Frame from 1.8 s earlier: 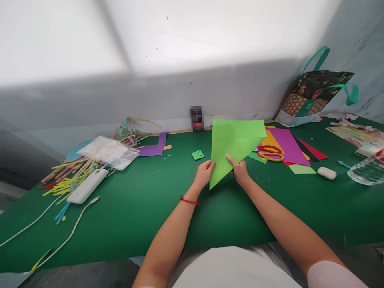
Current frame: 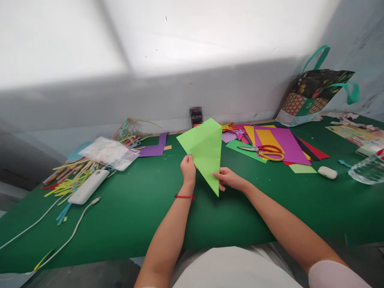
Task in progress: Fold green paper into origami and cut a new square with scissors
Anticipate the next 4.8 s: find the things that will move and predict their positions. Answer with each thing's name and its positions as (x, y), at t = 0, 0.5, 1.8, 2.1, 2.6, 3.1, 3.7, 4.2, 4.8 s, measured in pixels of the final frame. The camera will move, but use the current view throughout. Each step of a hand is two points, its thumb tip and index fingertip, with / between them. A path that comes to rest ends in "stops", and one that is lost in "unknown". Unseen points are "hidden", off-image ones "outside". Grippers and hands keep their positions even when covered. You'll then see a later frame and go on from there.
large light green folded paper: (205, 148) (203, 148) (239, 138) (240, 137) (251, 139) (254, 141) (252, 140) (234, 140) (226, 142)
left hand: (190, 152)/(192, 164) (190, 152)/(191, 164) (218, 163)/(212, 172) (219, 164)/(214, 171) (224, 167)/(220, 172) (226, 166)/(225, 172) (224, 165)/(223, 172) (227, 178)/(222, 180) (228, 178)/(223, 181)
right hand: (212, 174)/(214, 182) (210, 173)/(213, 182) (228, 153)/(228, 153) (229, 153)/(229, 153) (237, 151)/(236, 153) (241, 150)/(240, 154) (238, 150)/(237, 153) (226, 154)/(226, 158) (221, 156)/(222, 162)

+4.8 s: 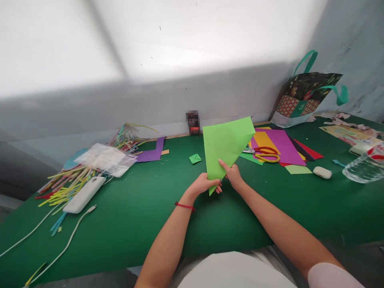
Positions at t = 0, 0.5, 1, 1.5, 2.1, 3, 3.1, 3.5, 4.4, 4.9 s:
large light green folded paper: (223, 146) (211, 149) (210, 144) (208, 154) (211, 154) (208, 155) (209, 152) (205, 151) (205, 154) (207, 156)
left hand: (225, 182)/(221, 184) (217, 182)/(214, 184) (214, 177)/(212, 182) (218, 181)/(222, 184) (219, 184)/(221, 188) (193, 166)/(194, 174) (194, 167)/(194, 174) (207, 181)/(206, 184) (206, 184)/(205, 185) (205, 187)/(206, 186)
right hand: (217, 160)/(219, 165) (208, 164)/(210, 167) (208, 172)/(212, 175) (215, 163)/(219, 175) (209, 168)/(212, 171) (205, 167)/(208, 169) (204, 166)/(208, 170) (201, 166)/(207, 174) (210, 160)/(222, 173) (215, 155)/(223, 168)

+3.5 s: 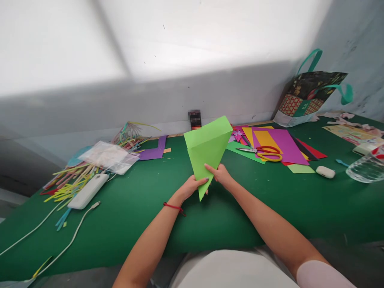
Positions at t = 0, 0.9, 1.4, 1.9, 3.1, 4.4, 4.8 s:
large light green folded paper: (207, 149) (207, 152) (209, 154) (208, 156) (210, 160) stops
right hand: (203, 164)/(209, 172) (212, 158)/(224, 172) (217, 153)/(226, 166) (214, 156)/(222, 168) (234, 145)/(232, 160) (239, 145)/(237, 157) (242, 145)/(233, 152)

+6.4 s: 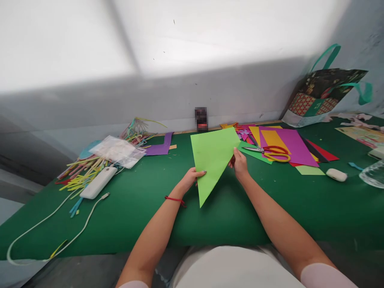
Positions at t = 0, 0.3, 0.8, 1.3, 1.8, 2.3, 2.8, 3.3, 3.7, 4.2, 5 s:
left hand: (208, 173)/(208, 174) (208, 173)/(208, 175) (198, 160)/(199, 162) (201, 161)/(200, 164) (197, 160)/(197, 161) (203, 162)/(203, 161) (203, 163)/(204, 162) (203, 162)/(201, 169) (208, 162)/(205, 170) (207, 158)/(203, 168) (200, 156)/(201, 161)
right hand: (231, 146)/(232, 157) (222, 150)/(225, 162) (217, 155)/(222, 166) (220, 153)/(223, 156) (226, 155)/(229, 150) (225, 149)/(225, 149) (225, 150)/(225, 150) (226, 150)/(226, 149) (229, 151)/(229, 149) (228, 150)/(229, 149) (231, 147)/(237, 162)

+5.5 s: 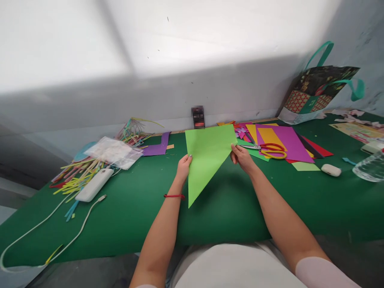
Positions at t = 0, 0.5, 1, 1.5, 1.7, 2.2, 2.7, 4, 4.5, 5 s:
left hand: (194, 154)/(194, 159) (195, 155)/(196, 159) (194, 155)/(194, 160) (194, 155)/(193, 162) (196, 155)/(194, 163) (195, 155)/(188, 164) stops
right hand: (231, 143)/(235, 154) (234, 139)/(235, 155) (230, 141)/(232, 152) (225, 145)/(226, 157) (224, 145)/(226, 156) (223, 146)/(225, 156) (223, 146)/(225, 155) (211, 159)/(215, 174) (207, 162)/(212, 177) (204, 164)/(212, 178)

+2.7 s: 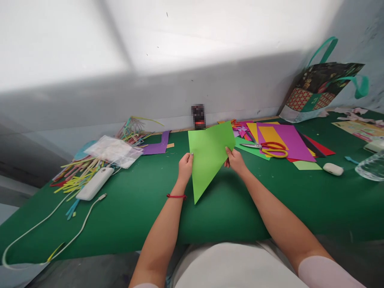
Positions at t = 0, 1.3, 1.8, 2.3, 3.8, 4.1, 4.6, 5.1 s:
large light green folded paper: (209, 151) (205, 150) (204, 147) (203, 149) (193, 142) (194, 144) (198, 146) (194, 145)
left hand: (194, 153)/(190, 163) (190, 152)/(188, 161) (189, 153)/(187, 162) (188, 152)/(187, 161) (201, 155)/(202, 159) (201, 156)/(202, 161) stops
right hand: (224, 145)/(225, 154) (212, 158)/(215, 173) (208, 161)/(212, 176) (205, 163)/(213, 177) (220, 153)/(220, 159) unknown

